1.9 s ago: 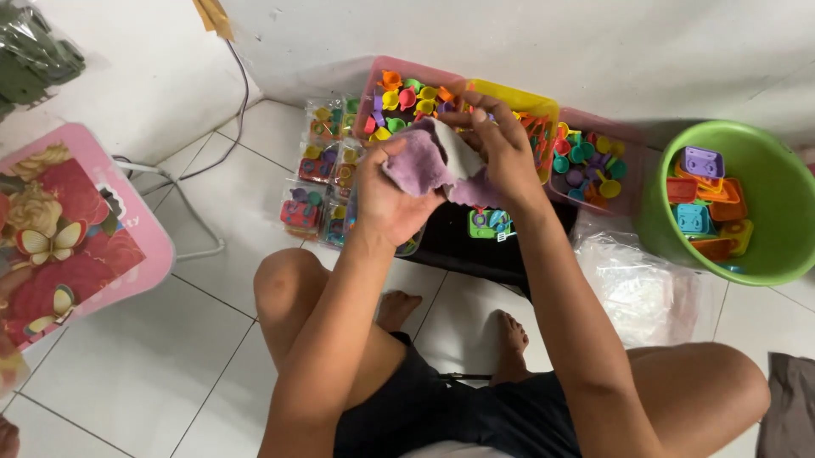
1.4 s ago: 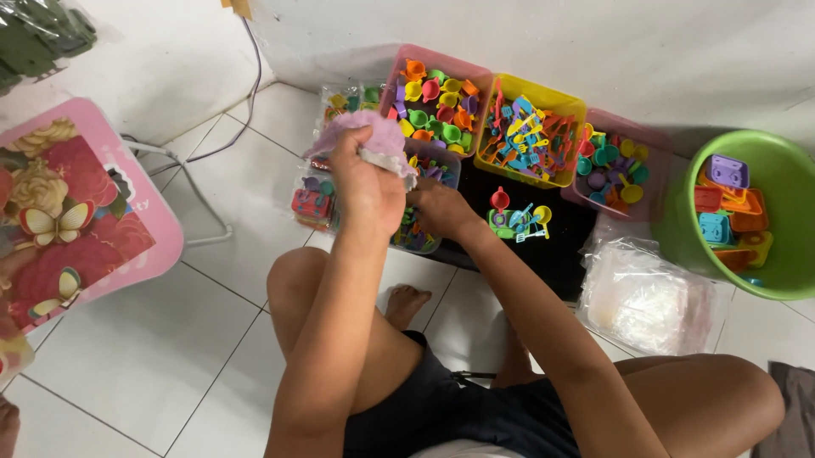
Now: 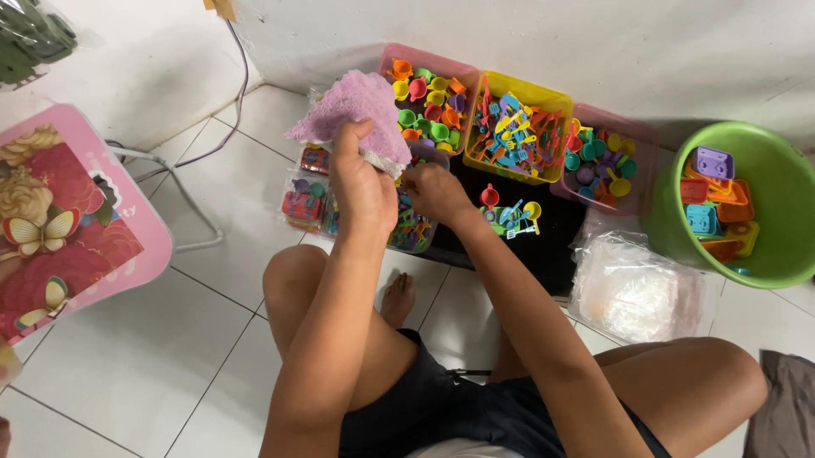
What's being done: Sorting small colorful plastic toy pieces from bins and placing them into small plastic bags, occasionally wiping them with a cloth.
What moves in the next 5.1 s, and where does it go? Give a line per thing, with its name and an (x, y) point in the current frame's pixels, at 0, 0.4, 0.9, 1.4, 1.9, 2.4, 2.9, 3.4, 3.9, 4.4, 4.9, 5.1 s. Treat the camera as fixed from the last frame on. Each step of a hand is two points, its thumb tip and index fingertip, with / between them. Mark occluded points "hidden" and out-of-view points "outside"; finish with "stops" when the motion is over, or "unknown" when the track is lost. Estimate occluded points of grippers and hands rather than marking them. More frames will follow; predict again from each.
purple and white cloth: (353, 117) (353, 116) (367, 122) (363, 114) (361, 113) (367, 111) (369, 111) (455, 156) (525, 220) (535, 230) (531, 224) (531, 223)
small red toy utensil: hidden hidden hidden hidden hidden (415, 184) (410, 186) (475, 162) hidden hidden hidden hidden
left hand: (365, 119)/(356, 107) (365, 118)/(358, 107) (378, 108)/(363, 105) (371, 103)/(361, 99) (371, 95)/(364, 97) (368, 115)/(388, 99) (372, 113)/(392, 98) (450, 120)/(461, 122) (531, 210)/(552, 214) (550, 220)/(548, 238) (551, 214)/(544, 228) (578, 220)/(558, 228)
right hand: (411, 191)/(405, 189) (400, 175)/(399, 164) (439, 164)/(440, 169) (420, 191)/(419, 194) (409, 181)/(409, 175) (412, 192)/(404, 180) (404, 199)/(403, 190) (478, 172)/(479, 168) (545, 230)/(538, 228) (561, 236)/(553, 236) (539, 250)/(531, 248) (552, 234)/(546, 235)

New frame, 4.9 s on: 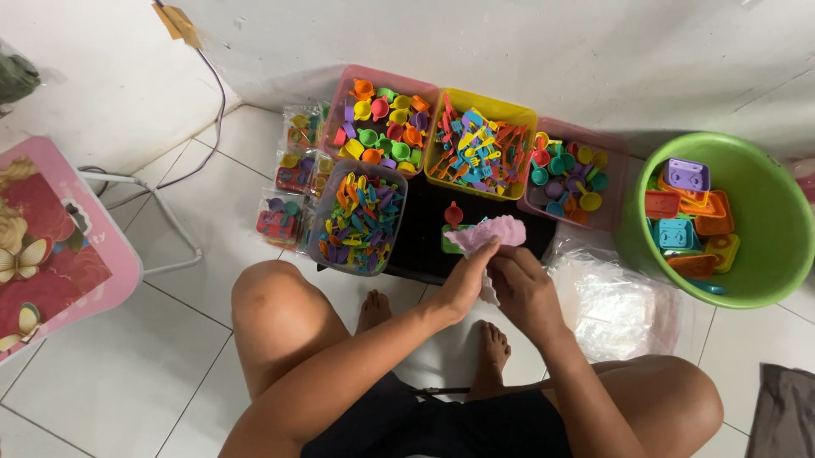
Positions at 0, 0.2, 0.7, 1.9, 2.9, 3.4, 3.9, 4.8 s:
purple and white cloth: (489, 239) (486, 239) (498, 240) (501, 240) (499, 243) (503, 239) (481, 202) (492, 216)
left hand: (503, 229)/(506, 242) (525, 236)/(518, 242) (529, 252)/(523, 263) (507, 221)/(508, 241) (514, 250)/(524, 274) (522, 244)/(519, 249) (490, 203)/(486, 197) (486, 221)/(508, 243)
right hand: (496, 265)/(487, 264) (508, 249)/(501, 250) (510, 260)/(507, 258) (520, 249)/(512, 250) (517, 255)/(516, 254) (508, 255)/(506, 255) (542, 234)/(543, 236) (361, 234)/(364, 231)

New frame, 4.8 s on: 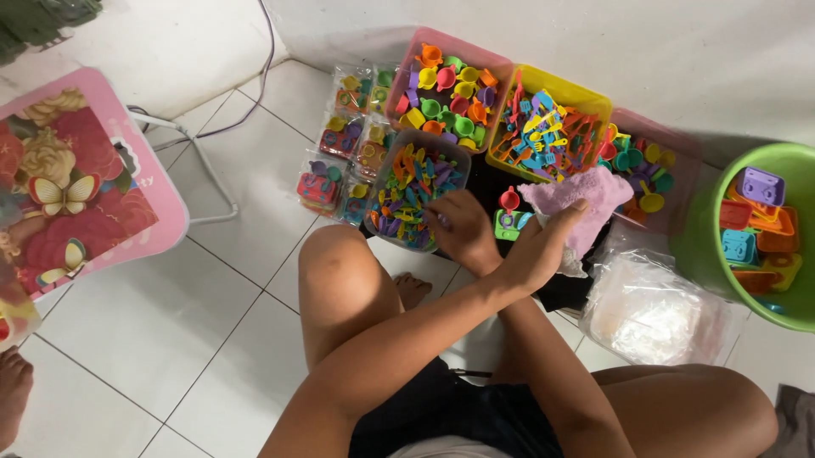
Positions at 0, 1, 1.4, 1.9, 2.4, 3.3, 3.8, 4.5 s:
purple and white cloth: (579, 209) (534, 157) (562, 211) (564, 236) (559, 230) (559, 230) (559, 228) (568, 231)
left hand: (575, 213)/(590, 238) (550, 138)/(531, 126) (590, 208)/(576, 223) (607, 229)/(583, 248) (574, 217)/(578, 229) (570, 214)/(581, 234) (576, 222)/(586, 234) (571, 211)/(589, 223)
right hand: (423, 210)/(426, 207) (487, 200)/(494, 191) (610, 239)/(619, 236) (577, 250)/(573, 243) (571, 252)/(568, 250) (578, 249)/(574, 247) (571, 251)/(569, 250) (589, 241)/(581, 237)

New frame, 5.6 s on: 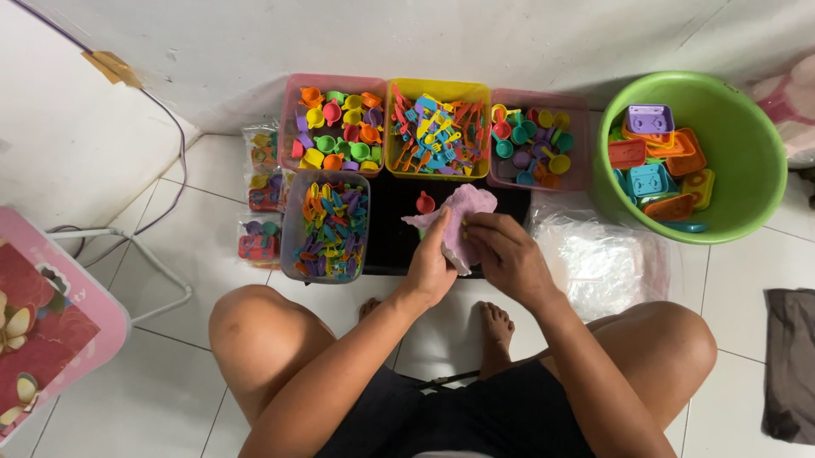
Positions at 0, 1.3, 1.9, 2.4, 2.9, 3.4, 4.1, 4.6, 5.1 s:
purple and white cloth: (458, 221) (462, 224) (461, 224) (460, 225) (458, 224) (461, 224) (406, 203) (345, 208) (331, 227)
small yellow toy utensil: (466, 229) hidden (483, 216) (477, 217) (478, 211) (474, 217) (473, 218) (476, 211) (476, 211)
left hand: (444, 207)/(475, 205) (448, 211)/(478, 206) (437, 203)/(467, 200) (438, 205)/(469, 201) (438, 205)/(470, 201) (436, 205)/(470, 203) (415, 198)/(405, 197) (379, 223)/(342, 180) (462, 226)/(436, 190)
right hand: (473, 234)/(466, 230) (479, 229)/(474, 223) (481, 226)/(484, 222) (481, 228)/(475, 224) (478, 228)/(477, 222) (476, 232)/(474, 227) (476, 221)/(477, 217) (512, 245)/(548, 240) (554, 230)/(565, 232)

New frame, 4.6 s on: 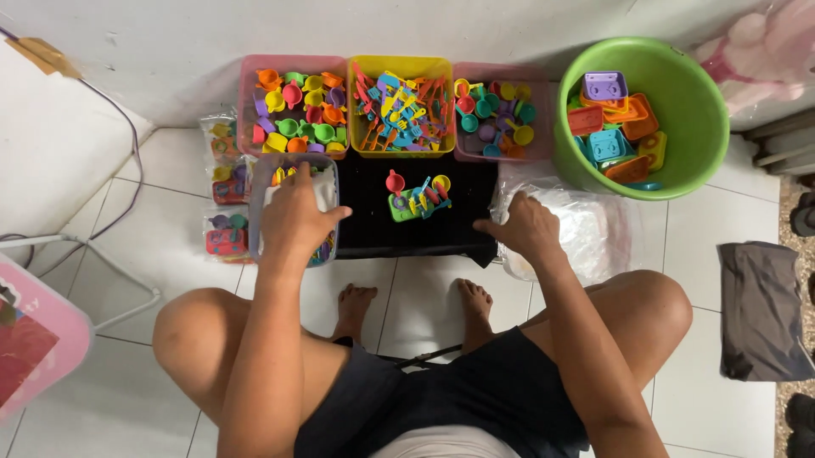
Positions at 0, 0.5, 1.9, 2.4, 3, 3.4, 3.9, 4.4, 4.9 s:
purple and white cloth: (306, 197) (290, 218) stops
small clear plastic bag: hidden hidden (486, 199) (397, 163) (395, 170) (407, 180) (411, 189) (414, 188) (411, 173)
small clear plastic bag: hidden hidden (496, 203) (469, 214) (469, 218) (524, 215) (539, 226) stops
left hand: (344, 211)/(303, 170) (427, 208)/(399, 174) (437, 188)/(444, 184) (378, 164)/(368, 132) (363, 158)/(372, 155) (380, 168)/(385, 171) (376, 168)/(383, 166) (379, 167)/(387, 163) (379, 160)/(382, 137)
right hand: (480, 224)/(515, 217) (518, 206)/(529, 208) (550, 194)/(535, 192) (480, 206)/(480, 192) (474, 199)/(475, 194) (543, 199)/(542, 194) (577, 206)/(573, 206) (554, 209)/(546, 201) (557, 218)/(556, 208)

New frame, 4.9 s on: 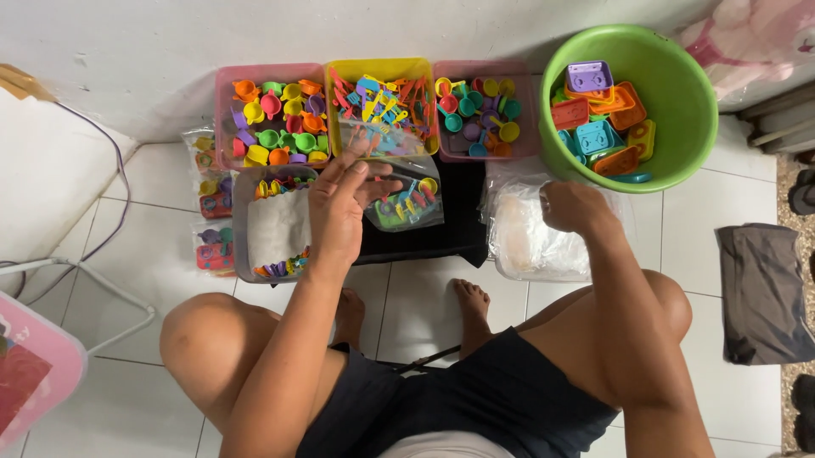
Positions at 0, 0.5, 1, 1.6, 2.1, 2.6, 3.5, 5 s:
green toy stove: (396, 210) (395, 214) (393, 218) (383, 198) (416, 179) (493, 143) (500, 145) (475, 89)
small clear plastic bag: (396, 178) (439, 200) (367, 170) (349, 170) (383, 170) (439, 203) (436, 207) (451, 176)
left hand: (361, 167)/(365, 142) (421, 202)/(427, 190) (362, 171)/(360, 166) (341, 170)/(342, 169) (367, 179)/(371, 178) (417, 208)/(422, 206) (419, 204)/(420, 199) (430, 169)/(430, 165)
right hand: (551, 213)/(550, 203) (452, 187)/(449, 184) (404, 212)/(404, 198) (384, 208)/(389, 181) (418, 185)/(422, 162) (498, 152)/(521, 101) (502, 149)/(518, 107) (489, 93)/(490, 23)

